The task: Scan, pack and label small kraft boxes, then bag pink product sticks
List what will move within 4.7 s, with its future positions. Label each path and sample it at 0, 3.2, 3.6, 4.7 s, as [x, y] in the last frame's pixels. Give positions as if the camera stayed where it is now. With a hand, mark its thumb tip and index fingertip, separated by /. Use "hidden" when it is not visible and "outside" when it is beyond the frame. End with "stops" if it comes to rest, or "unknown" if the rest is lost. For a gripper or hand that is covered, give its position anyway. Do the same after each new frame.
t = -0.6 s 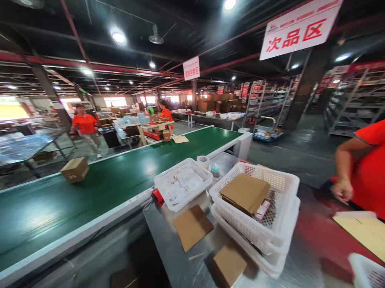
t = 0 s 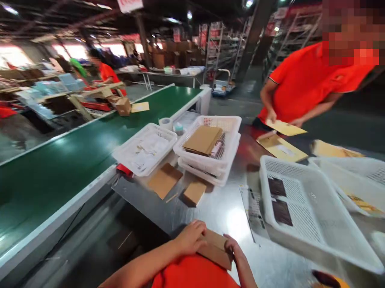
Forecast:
small kraft box: [215, 248] [204, 241] [199, 238] [196, 235]
yellow tape dispenser: [330, 281] [237, 265] [233, 264] [242, 268]
left hand: [209, 248]/[208, 240] [204, 238]/[205, 224] [199, 231]/[201, 221] [198, 232]/[197, 236]
right hand: [225, 245]/[224, 242] [244, 256]/[253, 278] [238, 256]/[245, 276] [241, 257]/[250, 277]

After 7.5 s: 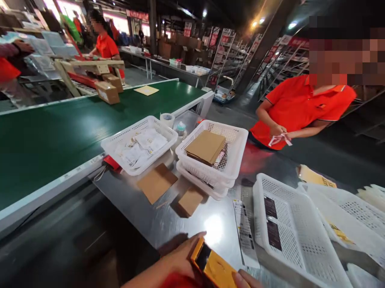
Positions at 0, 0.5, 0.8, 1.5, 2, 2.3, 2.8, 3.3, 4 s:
small kraft box: hidden [194, 251] [195, 259] [188, 250] [177, 238] [177, 239] [178, 242] [182, 242] [212, 268]
yellow tape dispenser: hidden hidden outside outside [220, 283] [224, 287] [219, 281] [215, 267] outside
left hand: outside/[203, 235] outside/[206, 248] [198, 285]/[206, 247] [177, 263]/[191, 231] [185, 262]/[194, 246] [186, 265]/[196, 245] [186, 267]/[196, 244] [192, 272]/[199, 247] outside/[240, 286]

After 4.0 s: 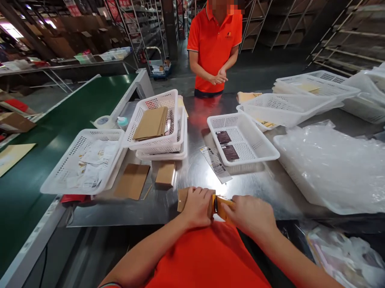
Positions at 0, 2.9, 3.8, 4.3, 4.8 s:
yellow tape dispenser: [224, 208] [267, 190] stops
dark brown product packet: [230, 153] [236, 142] [214, 189] [213, 189] [193, 197]
left hand: [210, 217]/[213, 196] [178, 197]/[176, 198] [195, 199]/[192, 184] [194, 199]/[191, 186] [179, 202]/[175, 197]
right hand: [224, 198]/[234, 205] [236, 138]/[236, 140] [211, 177]/[207, 172] [209, 178]/[205, 175] [196, 199]/[193, 187]

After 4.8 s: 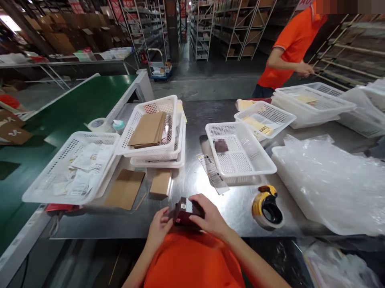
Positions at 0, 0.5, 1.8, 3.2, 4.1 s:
small kraft box: [182, 221] [184, 217] [188, 215] [190, 220] [184, 220]
left hand: [173, 216]/[170, 209] [176, 219]/[175, 215] [178, 214]/[176, 202] [183, 217]/[183, 202] [179, 216]/[174, 208]
right hand: [192, 216]/[189, 201] [191, 221]/[187, 216] [194, 213]/[191, 214] [199, 217]/[199, 205] [191, 215]/[191, 208]

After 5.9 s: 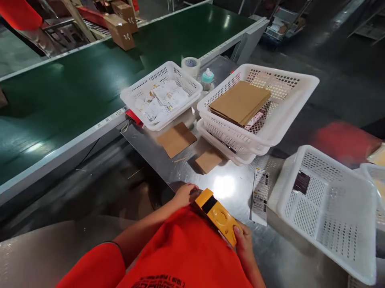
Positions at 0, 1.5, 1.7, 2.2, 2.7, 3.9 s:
small kraft box: hidden [196, 200] [197, 198] [196, 199] hidden [187, 189]
yellow tape dispenser: [218, 217] [217, 216] [217, 216] [218, 215] [216, 215] [229, 232]
right hand: [232, 225]/[228, 232] [229, 217]/[234, 231] [230, 217]/[235, 232] [231, 216]/[237, 231] [230, 219]/[236, 235] [231, 229]/[235, 240]

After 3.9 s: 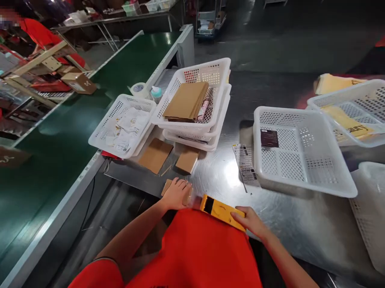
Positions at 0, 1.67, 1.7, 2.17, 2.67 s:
small kraft box: [179, 194] [222, 197] [224, 197] [214, 198] hidden
yellow tape dispenser: [223, 213] [298, 233] [300, 231] [285, 211] [322, 241]
right hand: [226, 210]/[236, 218] [300, 223]/[295, 229] [305, 224]/[299, 230] [273, 219]/[275, 217] [240, 198]/[248, 188]

